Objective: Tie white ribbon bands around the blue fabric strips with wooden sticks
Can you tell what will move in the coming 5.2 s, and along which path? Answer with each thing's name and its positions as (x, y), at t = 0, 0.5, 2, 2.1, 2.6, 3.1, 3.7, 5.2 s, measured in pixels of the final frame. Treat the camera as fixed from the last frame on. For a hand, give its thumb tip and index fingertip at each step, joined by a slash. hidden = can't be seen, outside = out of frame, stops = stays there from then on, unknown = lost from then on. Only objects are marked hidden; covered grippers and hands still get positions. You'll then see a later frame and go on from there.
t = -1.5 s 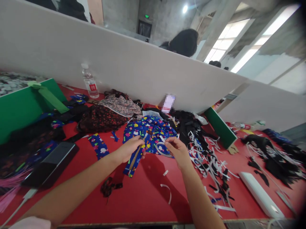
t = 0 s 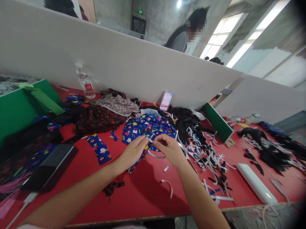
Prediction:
blue patterned fabric strip with wooden stick: (139, 156) (138, 156) (144, 150) (145, 150) (142, 159) (143, 168) (144, 171) (148, 169)
thin white ribbon tape roll: (157, 149) (157, 148) (157, 144) (158, 144) (159, 148) (158, 159) (158, 155) (160, 154)
left hand: (149, 138)/(150, 143) (149, 137)/(149, 143) (147, 137)/(146, 146) (147, 138)/(146, 147) (151, 141)/(148, 147) (151, 154)/(146, 156) (150, 154)/(150, 154) (154, 146)/(153, 143)
right hand: (154, 142)/(154, 144) (154, 141)/(154, 143) (154, 139)/(154, 141) (155, 139)/(155, 139) (156, 143)/(158, 147) (153, 153)/(154, 155) (156, 154)/(156, 150) (157, 147)/(155, 150)

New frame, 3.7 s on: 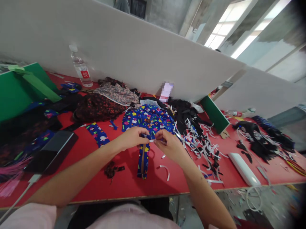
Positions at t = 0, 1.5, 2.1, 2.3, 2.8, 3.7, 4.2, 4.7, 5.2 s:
blue patterned fabric strip with wooden stick: (143, 156) (148, 155) (151, 149) (148, 148) (148, 150) (139, 151) (141, 144) stops
thin white ribbon tape roll: (157, 142) (159, 141) (161, 141) (159, 140) (158, 139) (157, 138) (161, 138) stops
left hand: (150, 141)/(150, 141) (154, 133)/(152, 131) (153, 130)/(150, 131) (151, 129)/(148, 131) (146, 133)/(143, 135) (144, 136)/(145, 135) (148, 143)/(150, 141) (147, 142)/(149, 138) (148, 142)/(150, 140)
right hand: (156, 141)/(156, 138) (156, 135)/(155, 138) (158, 130)/(158, 133) (156, 129)/(156, 133) (153, 134)/(153, 134) (153, 134)/(153, 134) (152, 137)/(152, 139) stops

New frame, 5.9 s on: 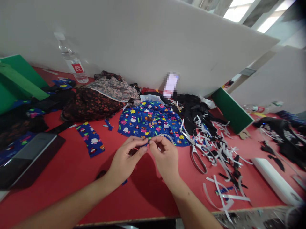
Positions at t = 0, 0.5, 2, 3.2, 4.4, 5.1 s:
blue patterned fabric strip with wooden stick: (136, 151) (136, 152) (131, 166) (130, 166) (135, 151) (133, 162)

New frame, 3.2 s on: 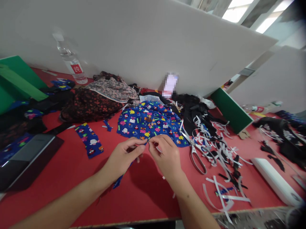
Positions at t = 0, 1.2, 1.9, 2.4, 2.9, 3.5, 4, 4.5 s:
blue patterned fabric strip with wooden stick: (128, 167) (133, 152) (131, 163) stops

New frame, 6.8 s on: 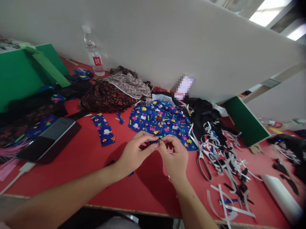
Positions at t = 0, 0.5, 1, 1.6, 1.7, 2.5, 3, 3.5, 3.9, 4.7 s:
blue patterned fabric strip with wooden stick: (144, 154) (147, 147) (144, 154) (144, 155) (144, 155) (144, 159) (144, 152) (148, 156) (149, 159) (145, 162)
left hand: (157, 144)/(159, 141) (157, 145)/(160, 142) (155, 137)/(155, 135) (157, 143)/(157, 138) (157, 144)/(158, 138) (158, 144)/(159, 140) (152, 134)/(154, 133) (156, 139)/(158, 139) (157, 142)/(160, 142) (158, 142)/(160, 144)
right hand: (162, 141)/(161, 143) (162, 143)/(162, 146) (164, 140)/(163, 140) (162, 141)/(161, 141) (162, 141)/(162, 142) (164, 142)/(163, 145) (173, 137)/(171, 139) (178, 131)/(173, 128) (165, 137)/(164, 140) (158, 141)/(155, 139)

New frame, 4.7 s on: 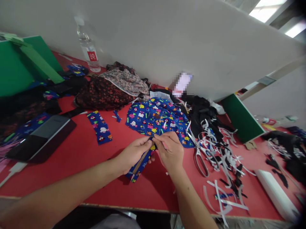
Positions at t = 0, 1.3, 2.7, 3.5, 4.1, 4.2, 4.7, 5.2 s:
blue patterned fabric strip with wooden stick: (142, 160) (142, 155) (151, 132) (138, 160) (139, 158) (140, 158) (137, 155) (137, 152)
left hand: (155, 140)/(158, 142) (150, 134)/(148, 143) (137, 121)/(138, 125) (151, 137)/(148, 141) (151, 135)/(148, 139) (151, 135)/(148, 139) (149, 134)/(146, 136) (146, 132)/(145, 134)
right hand: (156, 139)/(153, 137) (155, 136)/(154, 142) (172, 128)/(168, 138) (152, 140)/(156, 148) (152, 139)/(156, 147) (152, 139)/(156, 147) (154, 138)/(155, 145) (173, 149)/(171, 148)

